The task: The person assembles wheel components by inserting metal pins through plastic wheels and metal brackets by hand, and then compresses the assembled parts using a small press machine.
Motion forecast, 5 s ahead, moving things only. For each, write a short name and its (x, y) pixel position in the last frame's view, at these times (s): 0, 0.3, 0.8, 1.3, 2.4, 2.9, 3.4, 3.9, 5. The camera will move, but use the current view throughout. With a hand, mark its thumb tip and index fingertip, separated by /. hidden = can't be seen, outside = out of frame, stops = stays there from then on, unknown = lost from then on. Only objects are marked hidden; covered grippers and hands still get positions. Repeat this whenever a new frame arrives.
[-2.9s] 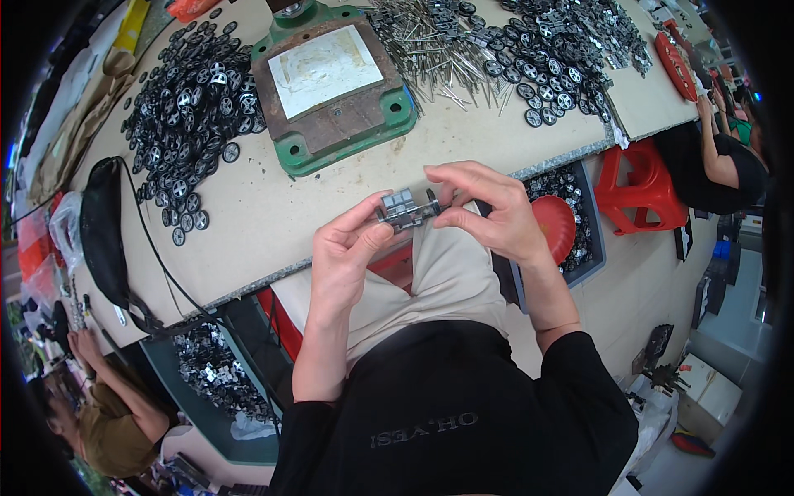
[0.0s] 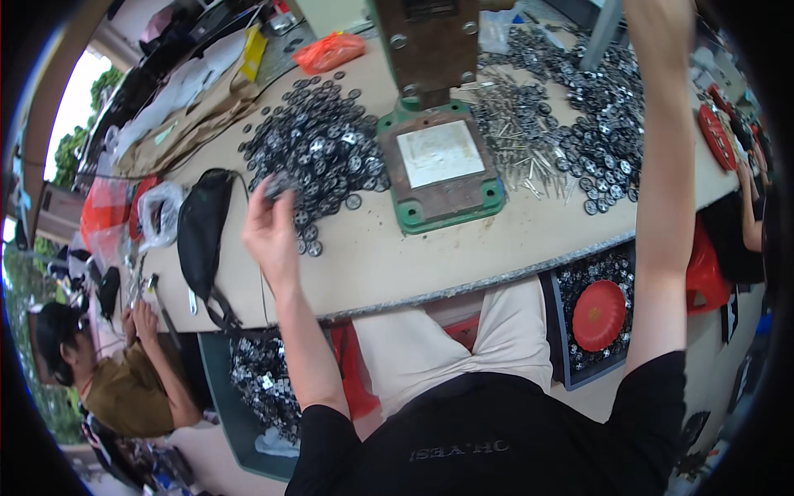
wheel and bracket assembly: (279, 187) (203, 328) hidden hidden hidden hidden hidden hidden hidden
black and silver plastic wheel: (283, 262) (283, 262) (283, 262) (283, 262) (283, 262) (283, 262) (283, 262) (283, 262) (320, 259)
left hand: (281, 201)/(267, 185) (207, 322)/(192, 324) (298, 273)/(288, 260) (313, 265)/(310, 255) (345, 278)/(339, 267) (346, 280)/(340, 269) (343, 278)/(337, 267) (338, 274)/(335, 265) (323, 261)/(314, 245)
right hand: (603, 5)/outside (541, 209)/(535, 205) (528, 225)/(529, 220) (508, 238)/(514, 242) (232, 109)/(241, 103) (232, 112)/(236, 107) (238, 114)/(241, 110) (229, 98)/(234, 100) (535, 193)/(536, 188)

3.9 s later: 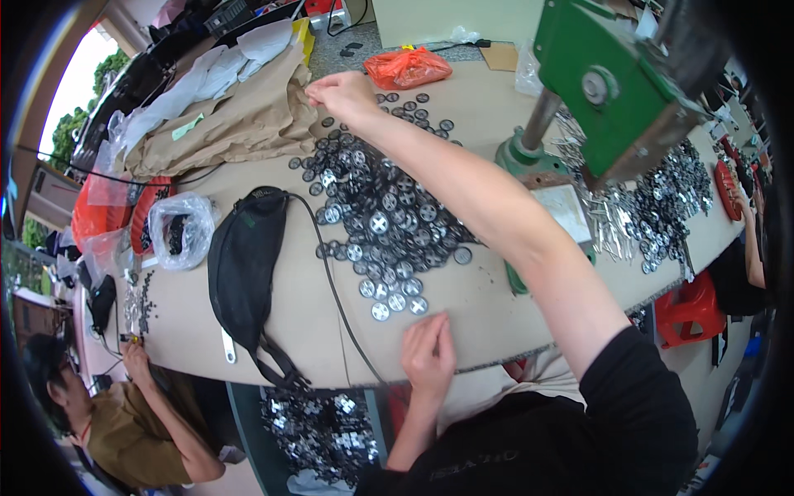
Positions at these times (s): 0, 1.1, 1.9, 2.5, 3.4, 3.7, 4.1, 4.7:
black and silver plastic wheel: (380, 311) (421, 304) (558, 321) (559, 316) (565, 312) (559, 312) (564, 310) (566, 311)
metal axle pin: hidden (603, 245) (576, 313) (567, 318) (580, 308) (569, 303) (574, 301) (578, 301)
metal bracket: hidden hidden hidden hidden hidden hidden (628, 194) (601, 282)
left hand: (442, 322)/(443, 313) (429, 309)/(416, 289) (555, 321)/(554, 302) (557, 321)/(555, 300) (561, 315)/(564, 296) (554, 315)/(556, 295) (559, 312)/(561, 292) (562, 314)/(563, 294)
right hand: (311, 87)/(312, 91) (616, 250)/(616, 246) (583, 313)/(577, 308) (576, 320)/(576, 314) (584, 315)/(583, 307) (623, 221)/(622, 215) (625, 203)/(626, 183) (607, 291)/(597, 272)

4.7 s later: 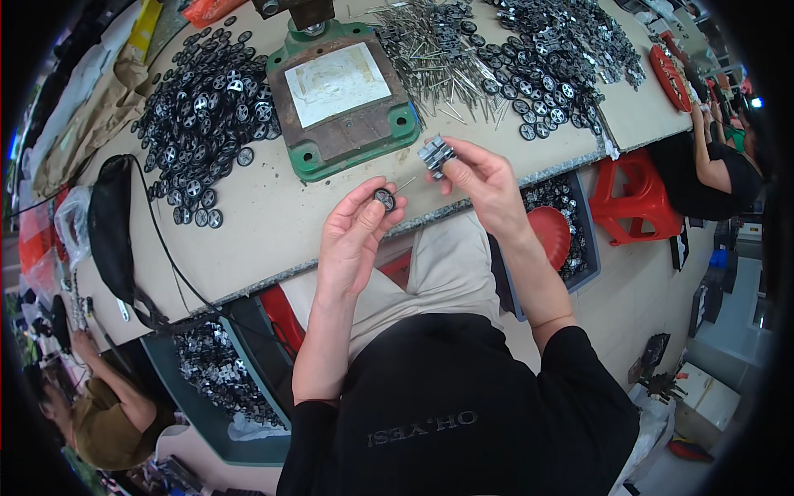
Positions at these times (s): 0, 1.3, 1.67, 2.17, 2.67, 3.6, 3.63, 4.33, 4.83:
metal axle pin: (403, 185) (407, 191) (409, 198) (396, 201) (402, 184) hidden hidden (422, 183) (421, 188)
metal bracket: (435, 155) (430, 171) (430, 176) (415, 184) (393, 190) hidden hidden (405, 193) (401, 195)
black and silver plastic wheel: hidden hidden hidden hidden hidden (468, 142) (468, 142) (434, 173) (428, 180)
right hand: (446, 166)/(431, 144) (435, 182)/(434, 155) (438, 184)/(432, 159) (424, 196)/(417, 171) (450, 162)/(446, 141) (474, 151)/(467, 128) (473, 151)/(464, 129) (443, 181)/(420, 165) (432, 189)/(415, 171)

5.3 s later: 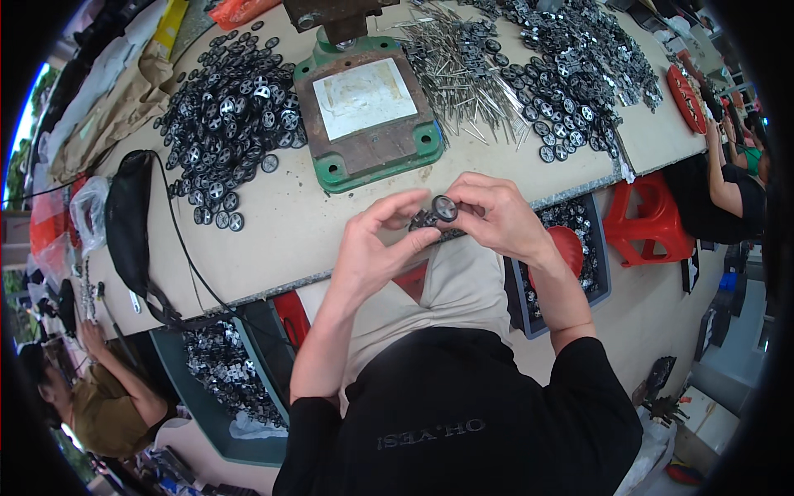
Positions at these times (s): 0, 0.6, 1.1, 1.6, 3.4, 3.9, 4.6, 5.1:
black and silver plastic wheel: (422, 223) (355, 92) (363, 87) (371, 87) (357, 160) (149, 333) hidden hidden
metal bracket: (431, 219) (348, 83) (357, 78) (363, 79) (349, 138) (148, 330) hidden hidden
black and silver plastic wheel: (444, 208) (347, 71) (357, 65) (365, 69) (324, 133) (146, 326) hidden hidden
black and silver plastic wheel: (222, 219) (222, 219) (222, 219) (222, 219) (222, 219) (222, 219) (240, 222) (352, 206)
metal axle pin: hidden hidden hidden hidden hidden hidden (472, 129) (458, 140)
left hand: (430, 229)/(425, 200) (352, 89)/(341, 78) (357, 85)/(346, 76) (359, 85)/(347, 73) (336, 148)/(336, 127) (159, 332)/(143, 334) (250, 220)/(233, 209) (332, 208)/(346, 182)
right hand: (446, 216)/(445, 205) (510, 4)/outside unknown

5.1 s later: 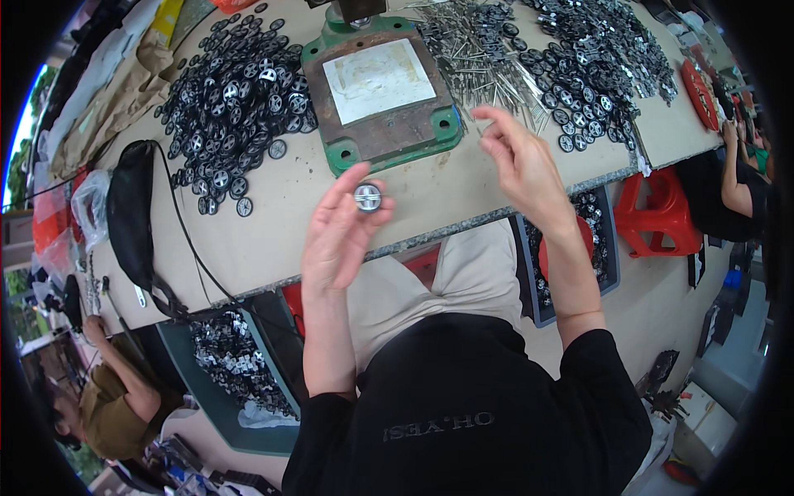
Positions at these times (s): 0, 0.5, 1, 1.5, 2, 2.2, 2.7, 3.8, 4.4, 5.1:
black and silver plastic wheel: (367, 196) (405, 202) (411, 200) (402, 196) (404, 191) (404, 192) (421, 192) (420, 198) (426, 196) (413, 200)
metal axle pin: (478, 128) (418, 189) (417, 195) (411, 192) (415, 188) (417, 186) (442, 186) (444, 193) (440, 191) (436, 189)
metal bracket: hidden hidden hidden hidden (493, 30) (501, 32) (480, 160) (471, 173) (442, 197) (422, 188)
left hand: (347, 198)/(361, 170) (391, 203)/(405, 180) (399, 203)/(411, 180) (384, 199)/(398, 177) (383, 192)/(397, 171) (385, 193)/(397, 172) (411, 195)/(416, 173) (421, 208)/(417, 183) (427, 209)/(426, 182) (395, 196)/(413, 175)
right hand: (490, 140)/(481, 125) (435, 183)/(423, 173) (430, 200)/(425, 192) (423, 201)/(416, 189) (477, 39)/(507, 42) (494, 38)/(500, 39) (481, 172)/(466, 166) (469, 186)/(466, 172) (444, 215)/(443, 186) (510, 39)/(518, 40)

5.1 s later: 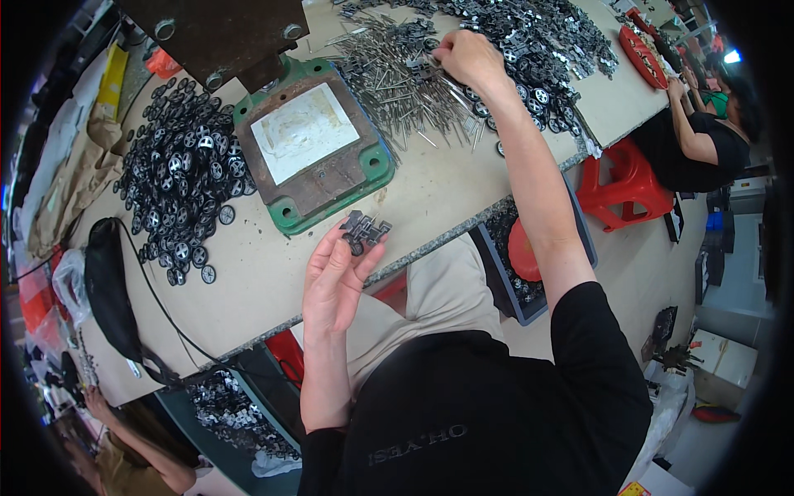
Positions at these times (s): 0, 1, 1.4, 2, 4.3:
metal axle pin: (378, 227) (384, 225) (383, 221) (397, 221) hidden
metal bracket: (365, 229) (370, 230) (372, 230) (380, 232) (286, 120)
black and silver plastic wheel: (440, 55) (438, 169) (435, 164) (406, 211) (282, 108)
left hand: (339, 243)/(354, 217) (347, 242)/(362, 215) (348, 243)/(363, 218) (364, 245)/(374, 219) (286, 127)/(277, 118)
right hand: (433, 54)/(442, 53) (441, 177)/(436, 159) (439, 176)/(428, 154) (415, 222)/(392, 195) unknown

